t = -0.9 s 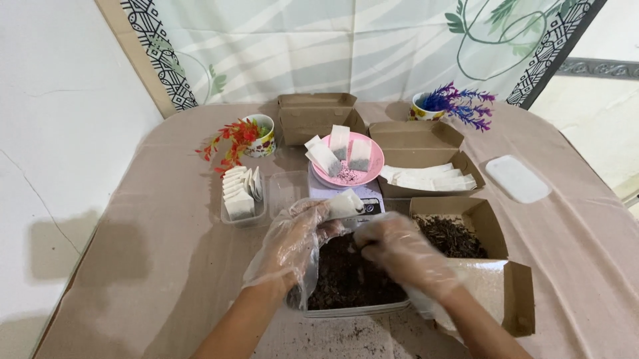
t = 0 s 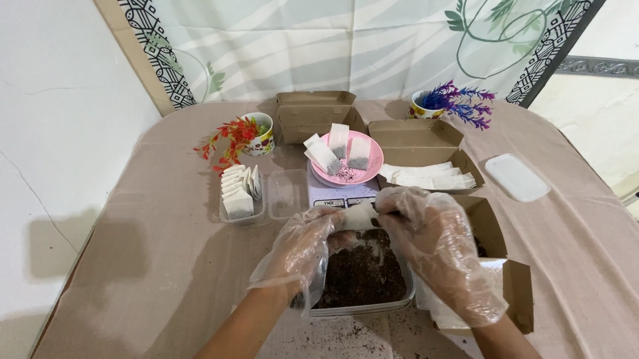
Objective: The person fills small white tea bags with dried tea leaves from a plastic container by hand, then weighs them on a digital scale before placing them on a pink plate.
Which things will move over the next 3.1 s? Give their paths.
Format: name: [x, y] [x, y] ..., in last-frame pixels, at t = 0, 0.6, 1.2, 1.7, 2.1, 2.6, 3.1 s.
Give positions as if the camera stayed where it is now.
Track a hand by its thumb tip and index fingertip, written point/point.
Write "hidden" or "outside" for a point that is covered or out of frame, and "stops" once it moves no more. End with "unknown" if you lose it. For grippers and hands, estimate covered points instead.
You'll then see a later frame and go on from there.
small white tea bag: [357, 216] [361, 210] [368, 200] [354, 203] [352, 209] [359, 204] [353, 194]
left hand: [354, 214]/[347, 216] [335, 227]/[350, 214] [360, 229]/[365, 215] [366, 217]/[359, 208] [360, 206]/[358, 210] [376, 222]/[353, 213] [350, 214]/[341, 210]
right hand: [380, 219]/[375, 211] [364, 219]/[364, 225] [369, 213]/[367, 214] [368, 214]/[363, 212] [369, 213]/[363, 209] [360, 210]/[353, 203] [375, 207]/[376, 202]

